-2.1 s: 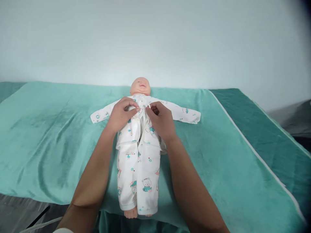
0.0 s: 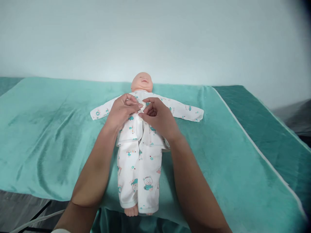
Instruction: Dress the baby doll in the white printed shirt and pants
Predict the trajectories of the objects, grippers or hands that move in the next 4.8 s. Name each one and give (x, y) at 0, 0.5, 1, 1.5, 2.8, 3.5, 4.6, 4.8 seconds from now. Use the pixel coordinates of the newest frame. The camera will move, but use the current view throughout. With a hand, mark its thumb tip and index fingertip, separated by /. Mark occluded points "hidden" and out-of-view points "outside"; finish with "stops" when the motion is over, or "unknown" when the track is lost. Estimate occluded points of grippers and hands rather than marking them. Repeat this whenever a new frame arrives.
left hand: (145, 106)/(136, 103) (143, 122)/(141, 122) (140, 121)/(138, 123) (145, 121)/(141, 120) (146, 121)/(137, 118) (136, 100)/(137, 101) (144, 102)/(147, 93) (143, 101)/(145, 92)
right hand: (140, 115)/(143, 103) (145, 120)/(155, 126) (141, 115)/(153, 124) (140, 113)/(149, 122) (140, 112)/(143, 117) (157, 102)/(155, 99) (144, 100)/(141, 99) (145, 100)/(142, 98)

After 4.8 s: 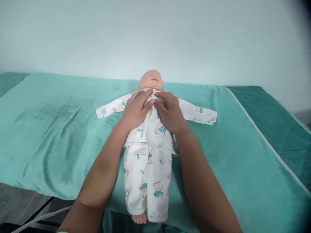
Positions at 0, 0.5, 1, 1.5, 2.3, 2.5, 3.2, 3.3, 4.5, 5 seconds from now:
left hand: (154, 100)/(155, 91) (152, 100)/(153, 92) (118, 113)/(116, 100) (101, 112)/(100, 101) (91, 108)/(90, 103) (85, 108)/(86, 105) (99, 119)/(98, 113) (99, 124)/(98, 117) (133, 221)/(138, 219) (135, 122)/(136, 114)
right hand: (155, 99)/(152, 97) (154, 100)/(151, 92) (176, 111)/(181, 101) (203, 121)/(208, 114) (188, 115)/(189, 106) (188, 114)/(189, 107) (171, 159)/(168, 141) (170, 173)/(169, 152) (195, 172)/(188, 165) unknown

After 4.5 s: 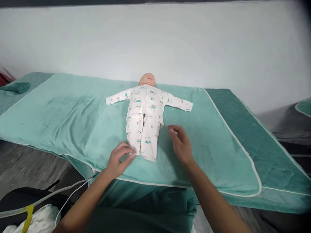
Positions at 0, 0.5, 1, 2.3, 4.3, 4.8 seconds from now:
baby doll: (145, 113) (146, 112) (147, 108) stops
left hand: (133, 153)/(135, 152) (136, 102)/(137, 100) (134, 102)/(135, 100) unknown

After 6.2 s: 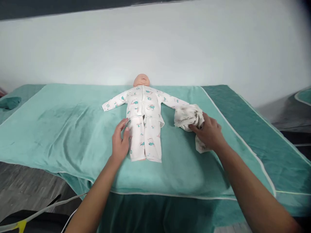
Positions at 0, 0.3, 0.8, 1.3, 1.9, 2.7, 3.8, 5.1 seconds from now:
crumpled cream printed baby garment: (192, 122) (200, 120) stops
left hand: (127, 129)/(127, 120) (136, 98)/(138, 94) (142, 89)/(145, 87) (142, 90)/(145, 87) (142, 90)/(146, 88) (143, 90)/(147, 88) (142, 97)/(146, 95) (142, 97)/(146, 95)
right hand: (190, 122)/(202, 111) (164, 107)/(165, 91) (145, 92)/(145, 88) (145, 90)/(144, 88) (145, 91)/(145, 90) (147, 91)/(147, 89) (148, 93)/(147, 92) (148, 92)/(151, 94)

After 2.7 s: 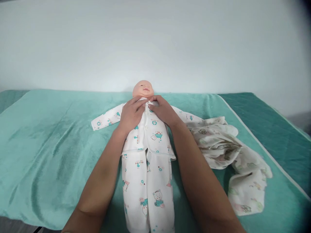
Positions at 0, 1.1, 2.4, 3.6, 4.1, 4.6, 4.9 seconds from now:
left hand: (143, 105)/(150, 101) (143, 118)/(148, 114) (143, 117)/(148, 114) (145, 130)/(147, 131) (146, 130)/(145, 131) (144, 121)/(136, 124) (107, 117)/(106, 114)
right hand: (149, 105)/(149, 101) (151, 113)/(150, 110) (152, 110)/(156, 113) (147, 116)/(149, 120) (148, 117)/(149, 121) (149, 113)/(149, 117) (176, 109)/(175, 109)

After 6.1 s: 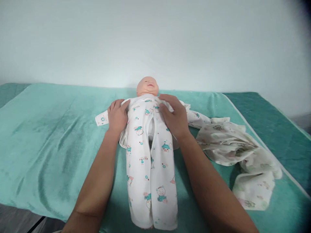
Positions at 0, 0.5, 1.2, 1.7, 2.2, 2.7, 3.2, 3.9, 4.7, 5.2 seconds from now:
baby doll: (149, 140) (149, 140) (150, 139) (153, 140) (159, 141) (163, 143) (157, 144) (155, 142) (151, 143) (147, 143)
white printed baby shirt: (149, 121) (150, 121) (149, 120) (149, 121) (146, 125) (146, 126) (148, 123) (155, 125) (164, 124) (168, 124)
left hand: (123, 111)/(130, 101) (122, 111)/(125, 102) (123, 110)/(125, 102) (121, 111)/(124, 104) (116, 113)/(120, 103) (114, 113)/(116, 104) (119, 113)/(119, 109) (134, 114)/(141, 105) (173, 112)/(172, 111) (168, 110)/(170, 107)
right hand: (163, 105)/(158, 98) (146, 118)/(141, 108) (128, 111)/(127, 106) (126, 109)/(125, 110) (131, 108)/(130, 105) (133, 107)/(132, 103) (128, 103)/(126, 101) (178, 110)/(175, 103) (183, 109)/(179, 105) (183, 110)/(179, 108)

